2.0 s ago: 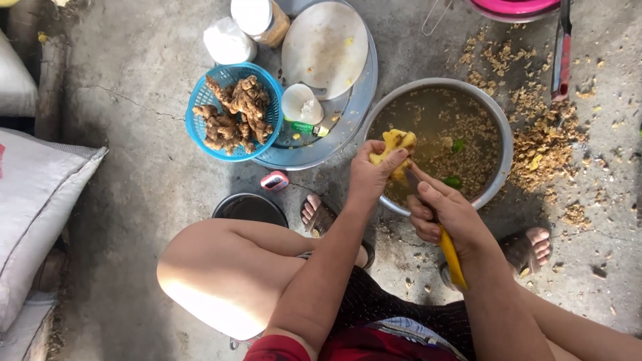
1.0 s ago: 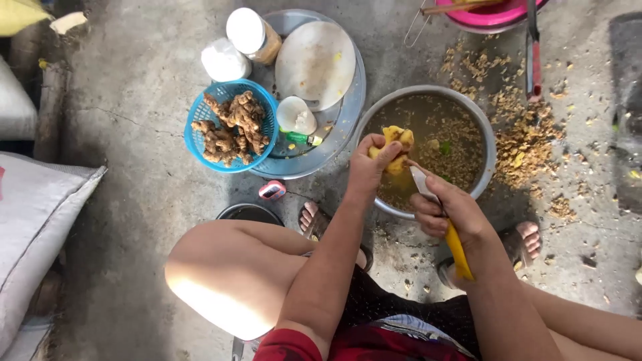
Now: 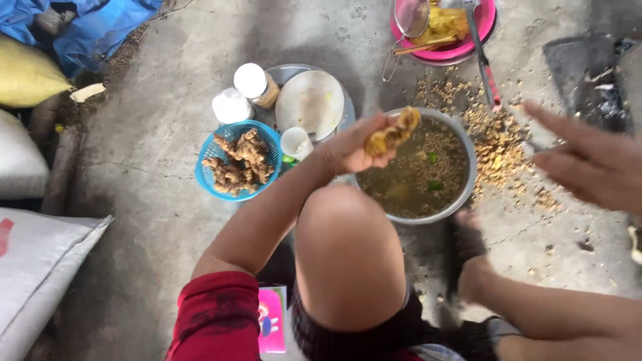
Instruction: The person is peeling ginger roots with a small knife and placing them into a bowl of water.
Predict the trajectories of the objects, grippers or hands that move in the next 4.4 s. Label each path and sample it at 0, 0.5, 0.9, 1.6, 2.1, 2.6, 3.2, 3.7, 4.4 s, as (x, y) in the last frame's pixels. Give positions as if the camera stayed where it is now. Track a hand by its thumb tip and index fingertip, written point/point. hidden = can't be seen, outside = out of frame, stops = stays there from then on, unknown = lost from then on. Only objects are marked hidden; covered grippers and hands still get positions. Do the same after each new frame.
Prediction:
partly peeled yellow ginger root: (392, 132) (406, 143) (405, 147) (410, 142) (405, 146) (399, 147) (403, 154) (403, 162) (401, 162)
small knife with yellow handle: (465, 209) (442, 185) (436, 186) (432, 178) (430, 185) (429, 184) (431, 184) (442, 182) (448, 187)
left hand: (386, 113)/(405, 126) (404, 176)/(412, 130) (406, 179)/(406, 137) (411, 173)/(403, 135) (408, 176)/(400, 136) (401, 176)/(393, 137) (407, 186)/(398, 147) (411, 191)/(407, 154) (397, 189)/(395, 150)
right hand: (541, 157)/(532, 105) (422, 186)/(413, 138) (420, 189)/(415, 141) (415, 181)/(415, 143) (410, 188)/(408, 149) (412, 190)/(408, 144) (411, 187)/(412, 159) (429, 185)/(420, 145) (430, 180)/(407, 162)

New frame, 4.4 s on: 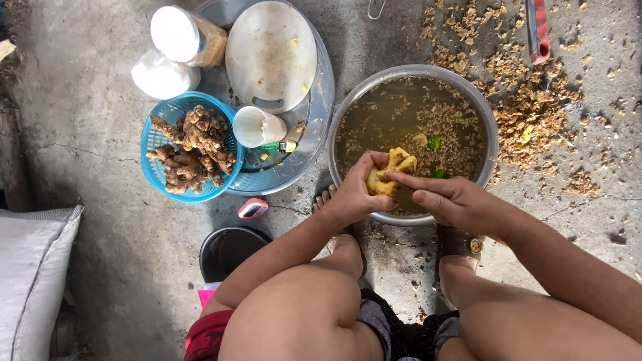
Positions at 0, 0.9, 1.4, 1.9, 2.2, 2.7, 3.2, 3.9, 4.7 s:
partly peeled yellow ginger root: (390, 171) (395, 170) (402, 181) (403, 179) (404, 180) (404, 175) (402, 180) (406, 182) (398, 197)
small knife with yellow handle: (441, 201) (451, 220) (453, 221) (433, 208) (431, 207) (428, 207) (449, 211) (457, 217) (466, 223)
left hand: (389, 203)/(382, 159) (395, 200)/(396, 166) (394, 199)/(412, 170) (399, 201)/(407, 192) (399, 199)/(405, 193) (401, 200)/(402, 166) (402, 206)/(402, 164) (406, 201)/(410, 165) (392, 213)/(400, 198)
right hand: (421, 194)/(395, 175) (412, 201)/(389, 163) (418, 198)/(395, 166) (409, 203)/(390, 166) (411, 195)/(389, 167) (413, 211)/(406, 159) (425, 207)/(415, 162) (425, 205)/(420, 155) (430, 214)/(407, 178)

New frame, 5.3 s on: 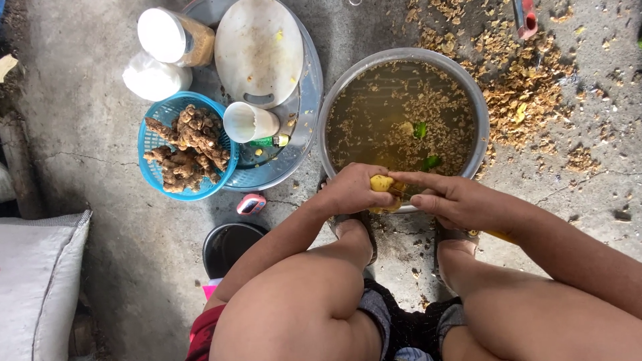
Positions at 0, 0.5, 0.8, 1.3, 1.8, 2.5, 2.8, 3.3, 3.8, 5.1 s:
partly peeled yellow ginger root: (386, 190) (387, 196) (388, 200) (388, 201) (389, 185) (391, 178) (386, 191) (390, 187) (391, 188) (373, 155)
small knife with yellow handle: (456, 212) (459, 220) (464, 217) (465, 215) (472, 213) (467, 215) (452, 209) (458, 212) (460, 215) (472, 203)
left hand: (390, 206)/(389, 190) (392, 208)/(391, 192) (389, 213)/(397, 196) (386, 213)/(393, 200) (386, 199)/(393, 180) (387, 194)/(395, 164) (387, 201)/(391, 183) (394, 193)/(396, 168) (395, 195)/(396, 179) (363, 178)/(369, 135)
right hand: (418, 198)/(395, 176) (415, 204)/(395, 178) (424, 199)/(397, 188) (425, 197)/(393, 184) (432, 180)/(410, 152) (426, 195)/(404, 157) (418, 209)/(399, 166) (413, 196)/(399, 161) (413, 201)/(397, 162) (432, 173)/(411, 149)

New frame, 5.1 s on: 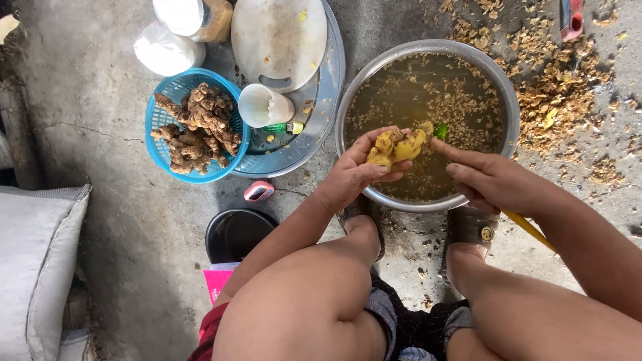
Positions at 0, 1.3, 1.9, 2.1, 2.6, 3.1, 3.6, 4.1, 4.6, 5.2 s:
partly peeled yellow ginger root: (395, 148) (400, 174) (394, 176) (396, 176) (409, 177) (403, 177) (404, 182) (401, 184) (399, 185) (395, 185)
small knife with yellow handle: (495, 205) (486, 216) (482, 218) (482, 218) (490, 214) (484, 215) (487, 217) (487, 217) (482, 215) (480, 218)
left hand: (383, 172)/(392, 128) (398, 172)/(411, 145) (397, 182)/(412, 159) (399, 178)/(413, 156) (403, 171)/(415, 148) (406, 175)/(411, 153) (403, 185)/(414, 161) (405, 186)/(413, 166) (399, 188)/(409, 167) (396, 186)/(407, 169)
right hand: (455, 171)/(434, 146) (443, 175)/(420, 151) (436, 197)/(424, 165) (436, 199)/(423, 165) (446, 173)/(425, 153) (439, 191)/(425, 151) (443, 187)/(413, 160) (444, 186)/(416, 168) (439, 194)/(414, 170) (434, 202)/(412, 169)

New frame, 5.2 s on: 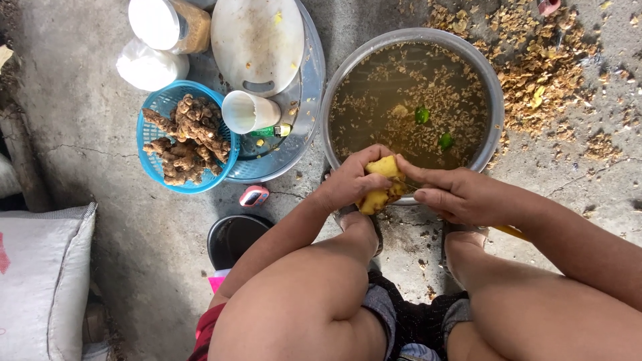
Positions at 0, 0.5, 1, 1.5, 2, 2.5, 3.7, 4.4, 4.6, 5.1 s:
partly peeled yellow ginger root: (382, 183) (382, 177) (386, 187) (390, 169) (388, 173) (361, 157) (385, 164) (388, 164) (387, 173) (385, 173)
left hand: (383, 184)/(393, 166) (382, 179)/(392, 157) (382, 195)/(405, 168) (393, 185)/(400, 156) (389, 187)/(396, 165) (375, 165)/(372, 138) (388, 180)/(390, 149) (391, 180)/(393, 148) (398, 185)/(391, 153) (397, 183)/(386, 153)
right hand: (421, 197)/(397, 166) (421, 191)/(396, 155) (428, 191)/(392, 160) (421, 189)/(399, 148) (419, 192)/(393, 155) (422, 183)/(419, 159) (420, 188)/(405, 144) (426, 184)/(407, 144) (435, 173)/(408, 148) (430, 179)/(403, 156)

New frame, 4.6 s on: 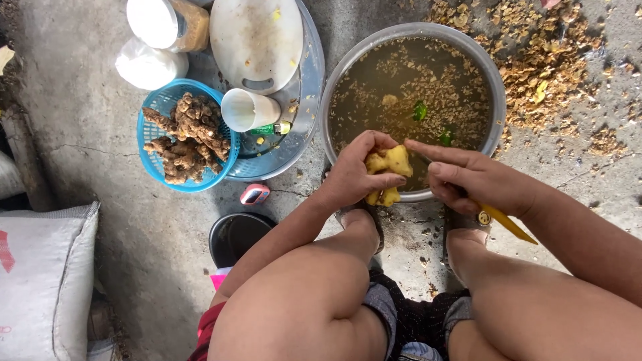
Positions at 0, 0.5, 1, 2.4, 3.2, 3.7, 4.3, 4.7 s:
partly peeled yellow ginger root: (388, 171) (386, 172) (386, 175) (385, 155) (389, 156) stops
left hand: (399, 183)/(392, 151) (398, 181)/(387, 151) (400, 182)/(388, 150) (374, 159)/(370, 138) (384, 168)/(380, 141) (386, 169)/(381, 144) (388, 168)/(380, 141) (391, 169)/(382, 142)
right hand: (437, 170)/(409, 145) (431, 176)/(404, 154) (430, 176)/(406, 157) (427, 173)/(414, 131) (422, 181)/(416, 131) (424, 179)/(415, 134) (424, 175)/(415, 136) (421, 178)/(423, 131)

